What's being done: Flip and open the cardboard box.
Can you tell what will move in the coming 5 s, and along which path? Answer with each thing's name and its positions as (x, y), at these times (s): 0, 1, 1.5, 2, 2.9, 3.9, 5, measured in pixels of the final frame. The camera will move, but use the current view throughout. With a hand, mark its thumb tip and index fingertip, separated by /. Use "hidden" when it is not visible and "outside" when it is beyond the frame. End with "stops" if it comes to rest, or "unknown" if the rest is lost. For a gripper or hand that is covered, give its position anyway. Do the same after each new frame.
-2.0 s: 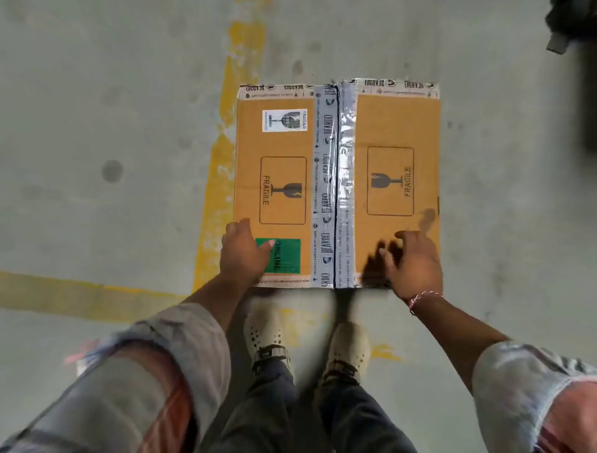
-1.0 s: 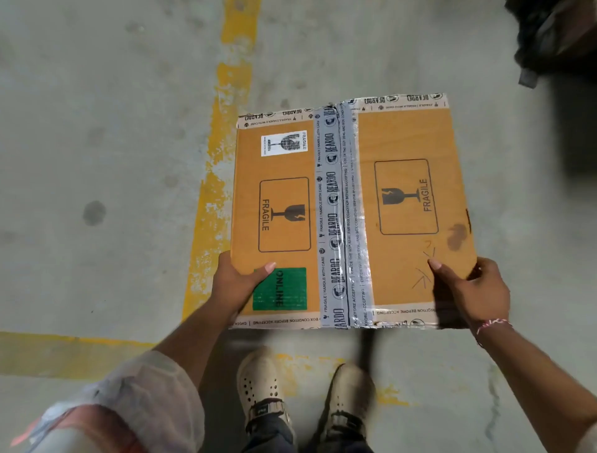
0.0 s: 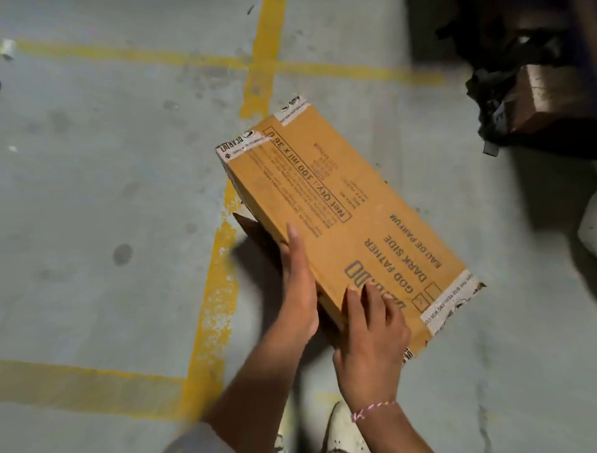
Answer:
brown cardboard box: (345, 224) (238, 305) (269, 269) (291, 268) (304, 275) (313, 285) (316, 318)
left hand: (302, 224)/(301, 227) (167, 319)/(171, 335) (193, 281)/(220, 291) (242, 298)/(210, 282) (299, 303)/(288, 279) (323, 276)/(321, 249) (291, 280)/(291, 251)
right hand: (337, 363)/(352, 299) (264, 390)/(263, 369) (307, 329)/(338, 294) (307, 347)/(330, 318) (325, 309)/(336, 278) (354, 311)/(350, 279) (481, 353)/(465, 329)

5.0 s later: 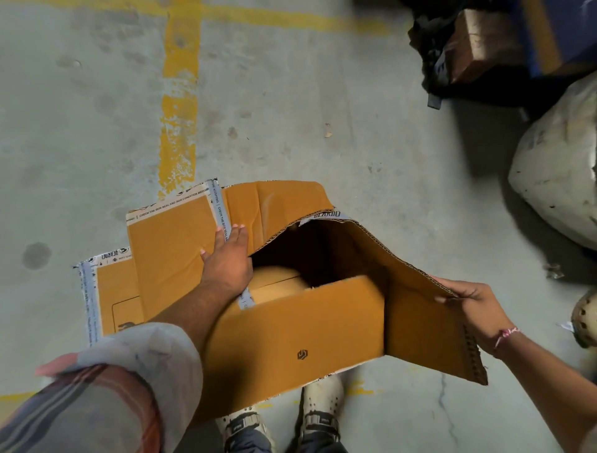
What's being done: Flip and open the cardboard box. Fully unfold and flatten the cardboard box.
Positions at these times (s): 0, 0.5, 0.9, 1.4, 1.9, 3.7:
brown cardboard box: (275, 294) (275, 300) (291, 297) (286, 301) (245, 338) (239, 340)
left hand: (244, 257)/(241, 225) (245, 260)/(241, 230) (242, 288)/(241, 251) (257, 309)/(216, 251) (42, 327)/(24, 309) (37, 312)/(40, 314)
right hand: (439, 300)/(424, 281) (374, 237)/(380, 225) (409, 215)/(438, 220) (283, 302)/(268, 256) (289, 282)/(260, 251) (209, 404)/(217, 373)

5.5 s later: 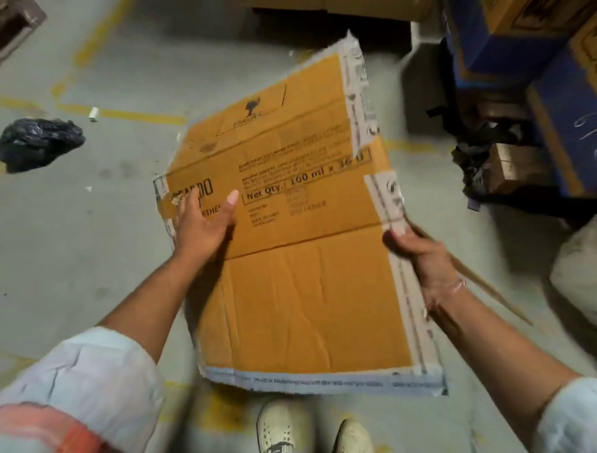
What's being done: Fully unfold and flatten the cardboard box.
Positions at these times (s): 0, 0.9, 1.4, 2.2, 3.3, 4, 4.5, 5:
brown cardboard box: (298, 234) (311, 317) (311, 319) (356, 284) (395, 340) (366, 342) (398, 345) (374, 339)
left hand: (236, 193)/(197, 185) (248, 255)/(239, 263) (227, 263)/(231, 270) (242, 218)/(253, 213) (369, 294)/(364, 292) unknown
right hand: (386, 234)/(374, 218) (406, 293)/(385, 310) (383, 262)/(380, 277) (466, 303)/(458, 314) (497, 374)/(507, 394) (498, 383)/(507, 410) (522, 214)/(517, 208) (395, 305)/(381, 278)

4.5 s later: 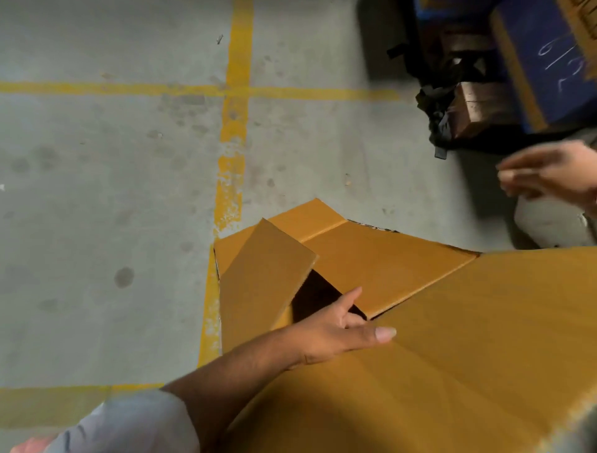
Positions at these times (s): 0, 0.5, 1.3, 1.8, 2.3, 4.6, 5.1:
brown cardboard box: (373, 336) (347, 330) (317, 316) (350, 288) (330, 165) (275, 234) (278, 236)
left hand: (397, 343)/(362, 287) (348, 348)/(317, 251) (297, 329)/(284, 315) (282, 294)/(265, 294) (294, 231)/(287, 224) (257, 326)/(249, 334) (280, 339)/(274, 308)
right hand: (502, 170)/(493, 160) (367, 289)/(350, 256) (374, 214)/(407, 197) (383, 164)/(382, 151) outside (323, 335)/(301, 320) (314, 336)/(307, 307)

